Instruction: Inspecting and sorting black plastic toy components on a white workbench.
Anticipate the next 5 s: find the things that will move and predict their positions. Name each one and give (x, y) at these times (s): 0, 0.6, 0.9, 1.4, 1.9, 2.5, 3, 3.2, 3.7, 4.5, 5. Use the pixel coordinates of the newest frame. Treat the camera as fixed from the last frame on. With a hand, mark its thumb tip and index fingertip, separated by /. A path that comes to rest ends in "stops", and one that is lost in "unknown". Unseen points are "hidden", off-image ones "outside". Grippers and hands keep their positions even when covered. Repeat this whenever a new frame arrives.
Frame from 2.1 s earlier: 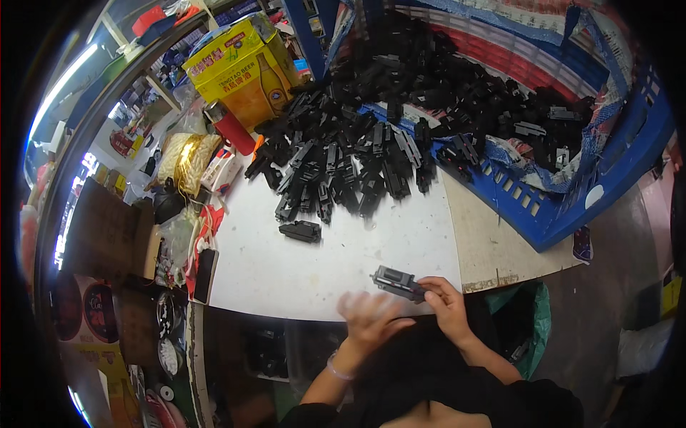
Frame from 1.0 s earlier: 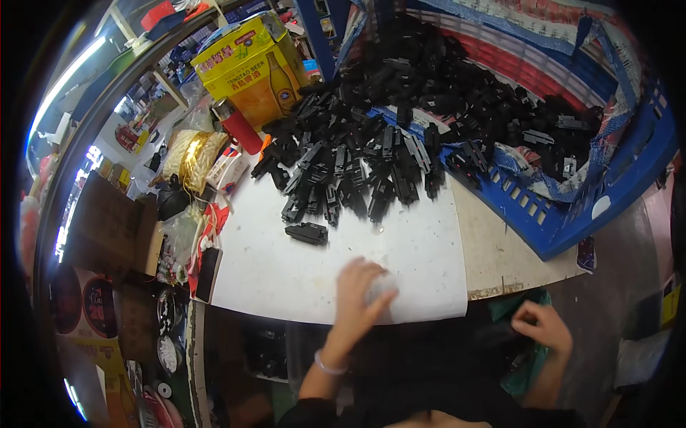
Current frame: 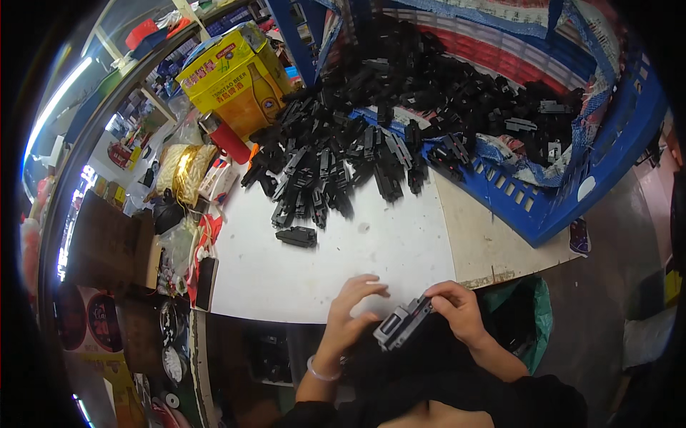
black plastic toy part: (404, 322) (426, 301) (435, 303) hidden hidden hidden hidden hidden hidden hidden hidden
black plastic toy part: (387, 182) (387, 182) (387, 182) (383, 183) (422, 281) (427, 294) (453, 304) hidden hidden hidden hidden
black plastic toy part: (297, 236) (297, 236) (297, 236) (297, 236) (297, 236) (297, 236) (297, 236) (297, 236) (297, 233) (409, 311) (495, 296)
left hand: (388, 320)/(385, 289) (398, 307)/(396, 299) (410, 310)/(410, 297) (398, 194)/(368, 192) (396, 265)/(412, 281) (401, 299)/(396, 293) (391, 312)/(392, 297) (329, 275)/(316, 256) (308, 247)/(307, 230) (384, 331)/(375, 297) (388, 303)/(377, 271)
right hand: (430, 300)/(423, 292) (454, 302)/(457, 284) (460, 304)/(461, 289) (519, 319)/(523, 309) (449, 278)/(444, 261) (459, 289)/(455, 281) (483, 303)/(481, 297) (531, 316)/(533, 310) (506, 306)/(510, 301) (442, 309)/(434, 286) (527, 286)/(524, 280)

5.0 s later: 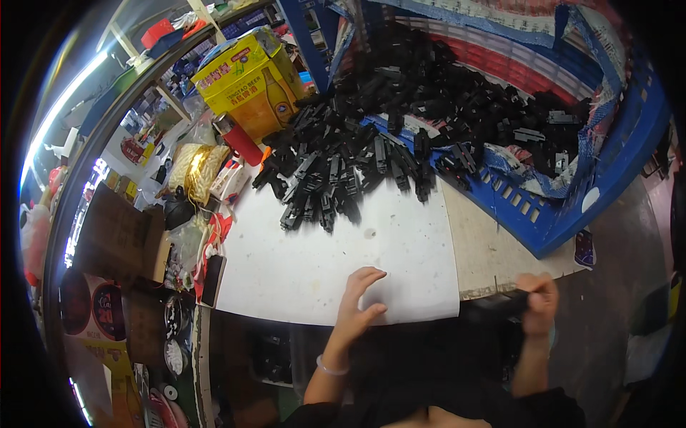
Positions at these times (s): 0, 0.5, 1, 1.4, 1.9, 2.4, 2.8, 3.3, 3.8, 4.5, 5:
black plastic toy part: (348, 208) (347, 204) (378, 259) (414, 291) (452, 303) hidden hidden hidden hidden hidden hidden
black plastic toy part: hidden hidden (346, 189) (346, 189) (346, 189) (343, 185) (378, 252) (420, 299) (418, 300) (314, 343) hidden
black plastic toy part: hidden hidden hidden (451, 174) (451, 174) (451, 174) (451, 174) (451, 174) (451, 174) (451, 174) (437, 168)
left hand: (391, 307)/(382, 276) (360, 212)/(342, 217) (393, 288)/(383, 271) (384, 298)/(383, 285) (401, 306)/(400, 293) (345, 201)/(333, 195) (380, 247)/(375, 241) (400, 302)/(399, 285) (408, 304)/(399, 294) (323, 349)/(319, 336) (361, 353)/(361, 331)
right hand: (530, 298)/(528, 292) (508, 319)/(508, 309) (390, 276)/(383, 261) (428, 298)/(426, 278) (477, 292)/(479, 282) (516, 328)/(521, 314) (428, 287)/(433, 264) (435, 310)/(439, 284) (439, 302)/(443, 286) (424, 256)/(426, 241) (426, 171)/(428, 161)

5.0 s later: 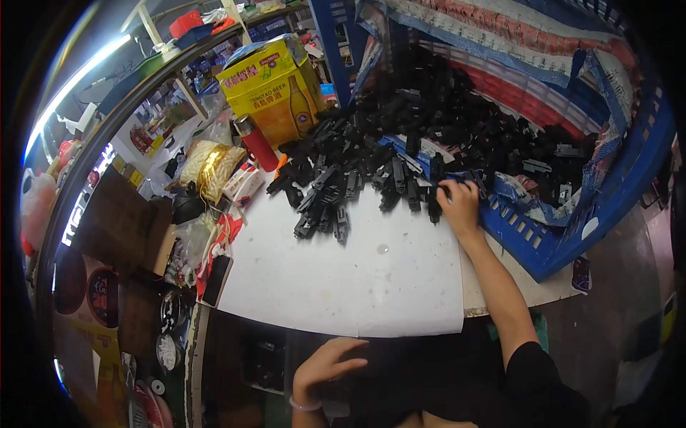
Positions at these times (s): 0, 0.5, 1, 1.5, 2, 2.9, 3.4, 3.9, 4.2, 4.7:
black plastic toy part: (450, 190) (417, 299) (416, 308) (312, 353) hidden hidden hidden hidden hidden hidden
black plastic toy part: (434, 205) (434, 205) (434, 205) (434, 205) (426, 217) (424, 310) hidden hidden hidden hidden
black plastic toy part: (341, 225) (341, 225) (341, 225) (341, 225) (341, 225) (341, 225) (337, 223) (412, 289) (421, 299) (423, 313)
left hand: (366, 363)/(365, 342) (394, 300)/(390, 294) (395, 308)/(395, 305) (324, 354)/(315, 343) (378, 351)/(385, 335) (399, 312)/(399, 307) (344, 236)/(327, 239) (396, 299)/(395, 306) (385, 306)/(392, 312) (400, 317)/(394, 313)
right hand: (437, 193)/(441, 183) (446, 286)/(432, 291) (438, 308)/(437, 298) (422, 270)/(424, 253) (438, 236)/(437, 222) (443, 313)/(443, 299) (530, 341)/(536, 331) (403, 310)/(402, 291) (438, 308)/(438, 294) (443, 319)/(443, 302)

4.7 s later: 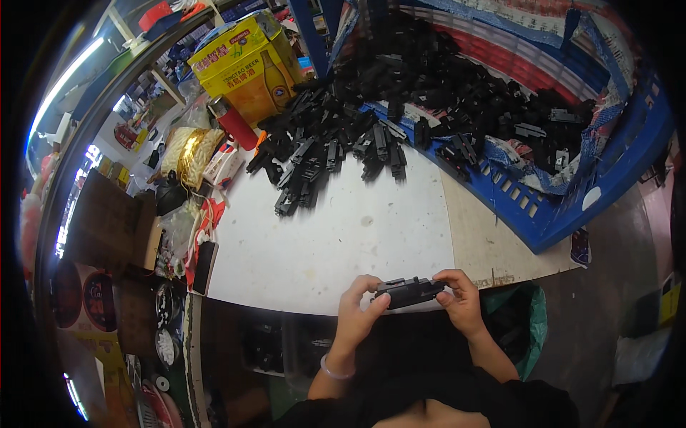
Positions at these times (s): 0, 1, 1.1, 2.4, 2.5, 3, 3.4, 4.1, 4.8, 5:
black plastic toy part: (452, 164) (459, 161) (458, 161) (430, 283) (409, 289) hidden hidden hidden hidden hidden
black plastic toy part: (397, 163) (397, 163) (397, 163) (397, 163) (397, 163) (397, 163) (397, 163) (422, 272) (421, 281) (456, 288)
left hand: (387, 296)/(382, 290) (323, 343)/(315, 335) (332, 342)/(327, 331) (399, 293)/(396, 283) (380, 304)/(377, 294) (309, 348)/(300, 354) (324, 343)/(310, 336) (387, 292)/(395, 277) (402, 287)/(398, 278) (407, 296)/(406, 279)
right hand: (434, 296)/(434, 278) (459, 193)/(466, 175) (460, 184)/(467, 167) (445, 290)/(446, 275) (427, 294)/(426, 277) (413, 244)/(413, 228) (397, 189)/(409, 175) (463, 271)/(457, 269) (451, 284)/(453, 267) (481, 286)/(483, 274)

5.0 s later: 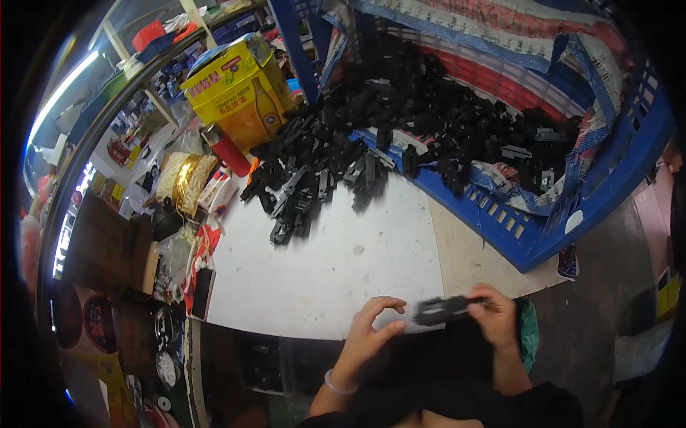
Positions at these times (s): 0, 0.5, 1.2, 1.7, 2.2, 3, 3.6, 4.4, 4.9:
black plastic toy part: (362, 198) (358, 194) (406, 291) (414, 310) (402, 317) hidden hidden hidden hidden
black plastic toy part: (453, 178) (453, 178) (453, 178) (453, 178) (453, 178) (449, 186) (423, 298) (417, 304) hidden
left hand: (398, 320)/(397, 305) (360, 209)/(345, 208) (383, 303)/(368, 287) (393, 317)/(386, 306) (382, 325)/(371, 314) (372, 362)/(373, 343) (408, 309)/(399, 297) (394, 309)/(391, 304) (392, 230)/(378, 225)
right hand: (468, 308)/(469, 297) (493, 331)/(498, 314) (411, 300)/(416, 283) (444, 311)/(444, 291) (422, 317)/(425, 303) (456, 182)/(459, 176) (437, 267)/(434, 274) (436, 303)/(437, 291) (519, 346)/(527, 337)

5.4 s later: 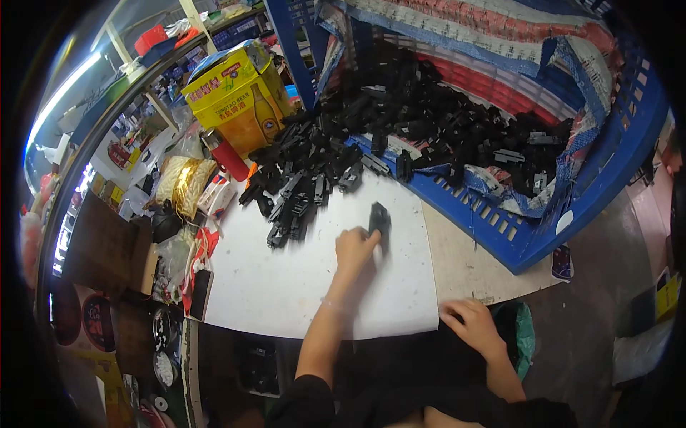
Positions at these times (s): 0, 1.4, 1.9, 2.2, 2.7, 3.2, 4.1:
black plastic toy part: (378, 221) (392, 312) hidden hidden hidden hidden hidden
black plastic toy part: hidden (456, 172) (459, 163) (450, 174) (413, 299) (404, 303) (410, 306)
left hand: (377, 233)/(366, 238) (372, 313)/(365, 304) (330, 367)/(324, 356) (368, 357)/(364, 341) (396, 313)/(397, 292) (388, 314)/(380, 299) (396, 315)/(389, 309)
right hand: (442, 318)/(443, 304) (425, 310)/(426, 296) (452, 162)/(463, 150) (442, 171)/(449, 163) (434, 303)/(440, 289) (428, 302)/(428, 296) (436, 309)/(440, 299)

